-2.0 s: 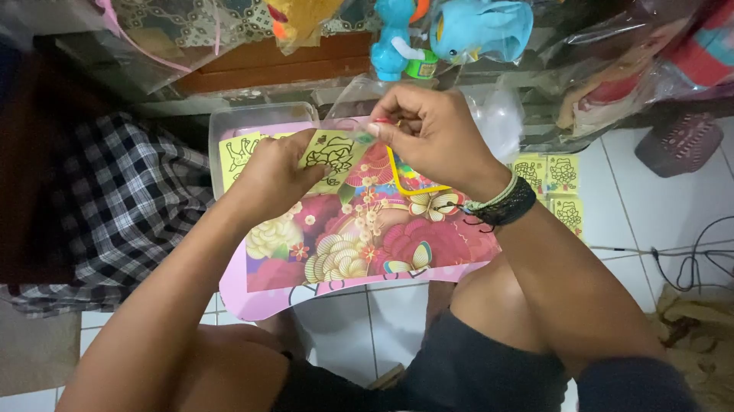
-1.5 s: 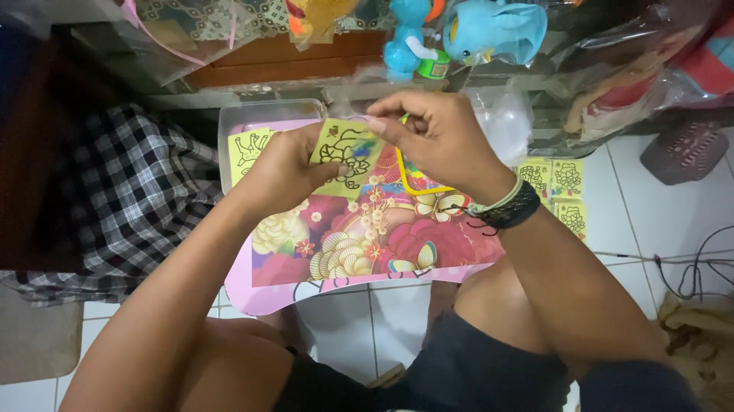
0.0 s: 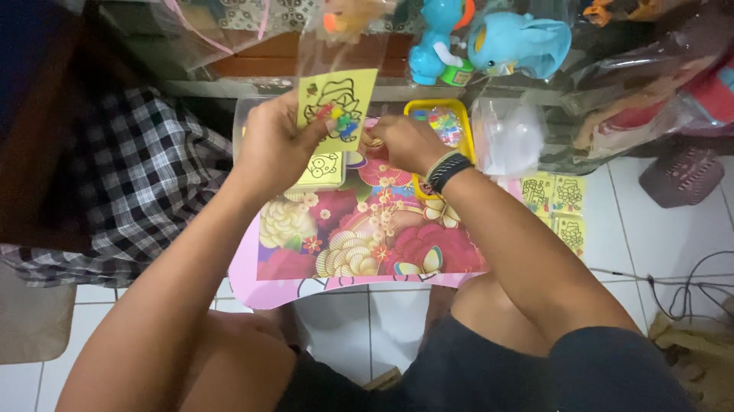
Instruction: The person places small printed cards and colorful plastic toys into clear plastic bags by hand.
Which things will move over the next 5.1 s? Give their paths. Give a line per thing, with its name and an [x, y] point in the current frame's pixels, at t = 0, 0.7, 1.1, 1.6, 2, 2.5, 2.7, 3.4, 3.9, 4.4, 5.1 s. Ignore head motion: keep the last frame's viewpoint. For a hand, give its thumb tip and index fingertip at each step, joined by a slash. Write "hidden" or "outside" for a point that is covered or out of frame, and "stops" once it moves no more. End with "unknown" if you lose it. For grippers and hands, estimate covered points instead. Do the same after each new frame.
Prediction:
yellow flower-character card in clear bag: [335, 111] [331, 113] [328, 111] [329, 111] [327, 108] [335, 119] [358, 132] [383, 161] [375, 160] [384, 161] [388, 166]
small packet of colorful pieces: [338, 120] [332, 122] [330, 122] [332, 124] [330, 122] [341, 132] [358, 146] [381, 171] [377, 170] [389, 170] [390, 188]
wooden toothpick: hidden hidden hidden hidden hidden [452, 95] [496, 81] [407, 139] hidden hidden hidden
left hand: [334, 129]/[330, 124] [330, 129]/[324, 122] [329, 127]/[326, 122] [328, 132]/[325, 130] [332, 128]/[326, 128] [335, 141]/[330, 130] [343, 150]/[345, 133] [362, 175]/[364, 157] [366, 177]/[369, 165] [375, 178]/[377, 164] [377, 154]/[345, 175]
right hand: [375, 151]/[376, 142] [381, 145]/[388, 147] [385, 155]/[391, 147] [387, 134]/[386, 139] [388, 141]/[390, 137] [461, 85]/[467, 82] [520, 77]/[543, 63] [423, 148]/[421, 144] [442, 108]/[445, 89] [424, 118]/[419, 128] [414, 119]/[412, 127]

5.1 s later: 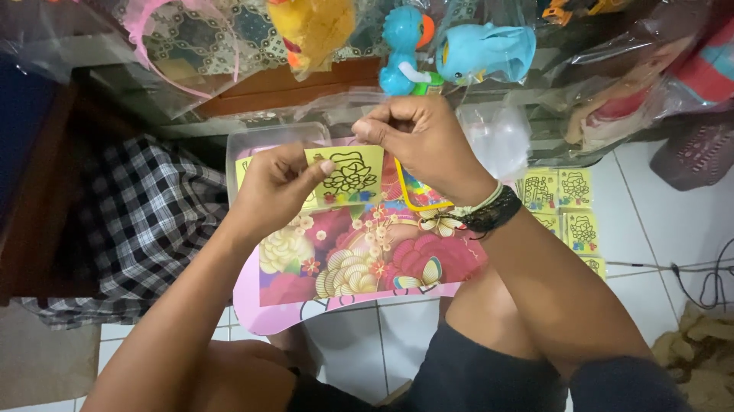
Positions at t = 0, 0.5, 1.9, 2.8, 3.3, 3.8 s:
yellow flower-character card in clear bag: [345, 175] [350, 164] [340, 163] [347, 164] [346, 159] [364, 145]
small packet of colorful pieces: [350, 196] [354, 196] [348, 185] [352, 179] [356, 186] [373, 176]
left hand: [337, 164]/[308, 187] [317, 156]/[271, 75] [320, 149]/[330, 123] [324, 154]/[323, 157] [316, 142]/[313, 143] [329, 150]/[322, 148]
right hand: [360, 128]/[360, 135] [374, 116]/[371, 124] [367, 137]/[363, 120] [374, 143]/[374, 140] [373, 133]/[378, 133] [391, 124]/[405, 127]

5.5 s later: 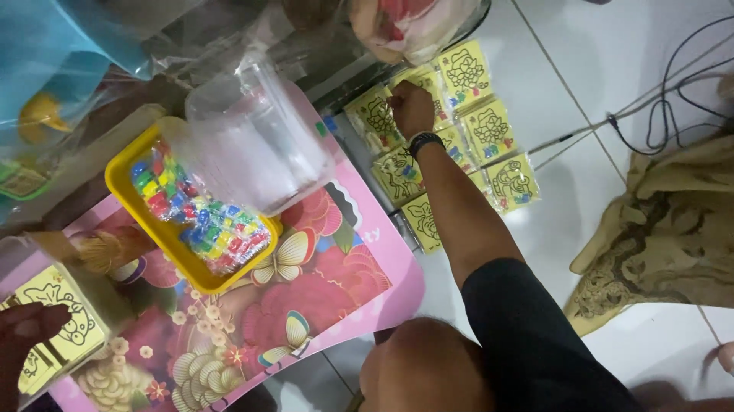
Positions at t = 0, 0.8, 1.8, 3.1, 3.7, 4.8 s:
yellow flower-character card in clear bag: [420, 96] [332, 148] hidden hidden hidden hidden
clear plastic bag: hidden hidden [219, 87] [99, 182] outside outside
left hand: [31, 328]/[41, 312] [51, 318]/[51, 294] [31, 381]/[36, 361] outside outside outside
right hand: [394, 99]/[395, 97] [255, 79]/[252, 66] [250, 80]/[256, 79] [50, 111]/[65, 137] outside outside

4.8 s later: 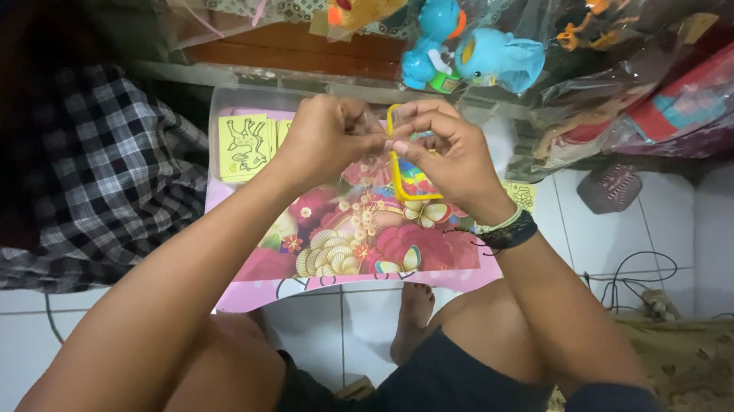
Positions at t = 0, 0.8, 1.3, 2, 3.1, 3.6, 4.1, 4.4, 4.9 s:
clear plastic bag: [376, 149] [230, 90] [216, 79] [383, 120] [390, 163] [384, 154] [393, 139] [372, 148] [342, 128]
yellow deer card: [243, 147] [243, 147] [251, 152] [526, 41] [446, 97] [414, 131] [404, 151] [379, 166] [343, 147]
left hand: [390, 148]/[374, 144] [223, 111]/[212, 119] [212, 105]/[202, 108] [370, 123]/[365, 126] [385, 150]/[385, 156] [379, 152]/[384, 148] [372, 166]/[383, 148] [371, 156]/[382, 134] [327, 148]/[330, 132]
right hand: [395, 145]/[398, 127] [288, 150]/[289, 118] [273, 140]/[277, 113] [536, 70]/[550, 54] [463, 105]/[471, 101] [434, 131]/[439, 130] [421, 118]/[428, 121] [400, 144]/[403, 143] [422, 115]/[423, 116]

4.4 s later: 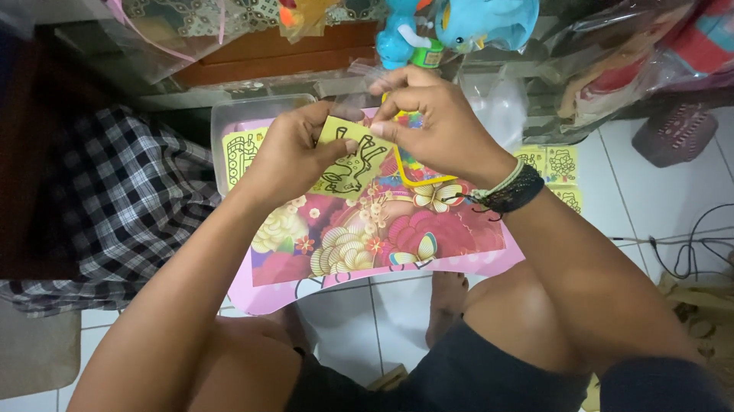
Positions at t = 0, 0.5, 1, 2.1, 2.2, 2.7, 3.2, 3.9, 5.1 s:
clear plastic bag: [351, 140] [327, 124] [319, 115] [336, 103] [338, 100] [363, 117] [358, 119] [360, 131] [303, 77]
yellow deer card: [350, 158] [331, 143] [318, 134] [328, 132] [327, 133] [367, 141] [357, 140] [359, 150] [290, 102]
small packet of colorful pieces: hidden hidden hidden [431, 121] [438, 116] [417, 119] [422, 75] [381, 127] [306, 134]
left hand: [354, 149]/[362, 124] [315, 146]/[316, 130] [309, 138]/[304, 129] [330, 128]/[328, 116] [333, 127]/[330, 116] [336, 141]/[339, 115] [333, 143]/[337, 114] [340, 153]/[344, 136] [286, 97]/[286, 84]
right hand: [378, 131]/[381, 130] [406, 96]/[407, 97] [420, 129]/[414, 119] [438, 118]/[448, 118] [451, 107]/[455, 105] [428, 116]/[429, 110] [426, 74]/[433, 64] [396, 110]/[386, 99] [398, 81]/[391, 78]

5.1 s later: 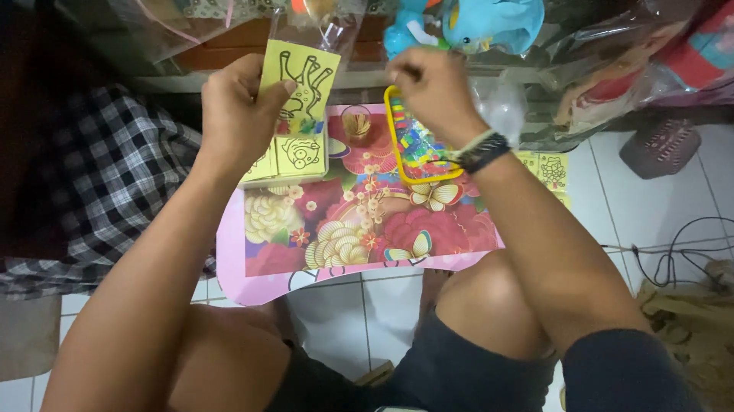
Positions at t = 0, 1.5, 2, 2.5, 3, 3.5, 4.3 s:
clear plastic bag: [304, 69] [273, 78] [283, 82] [312, 91] [323, 102] [330, 98] [314, 92]
yellow deer card: [297, 87] [269, 99] [279, 104] [306, 114] [314, 125] [319, 120] [312, 117]
small packet of colorful pieces: [305, 126] [274, 139] [282, 141] [303, 148] [313, 148] [320, 148] [327, 153]
wooden toothpick: hidden hidden [359, 131] [384, 88] [380, 59] [369, 74] hidden
left hand: [287, 88]/[286, 75] [257, 100]/[255, 85] [268, 104]/[269, 91] [291, 115]/[288, 105] [299, 125]/[296, 112] [305, 123]/[302, 113] [299, 114]/[302, 103]
right hand: [396, 76]/[390, 73] [369, 130]/[370, 129] [362, 136]/[365, 129] [395, 69]/[401, 75] [388, 35]/[406, 41] [374, 48]/[391, 57] [364, 53]/outside

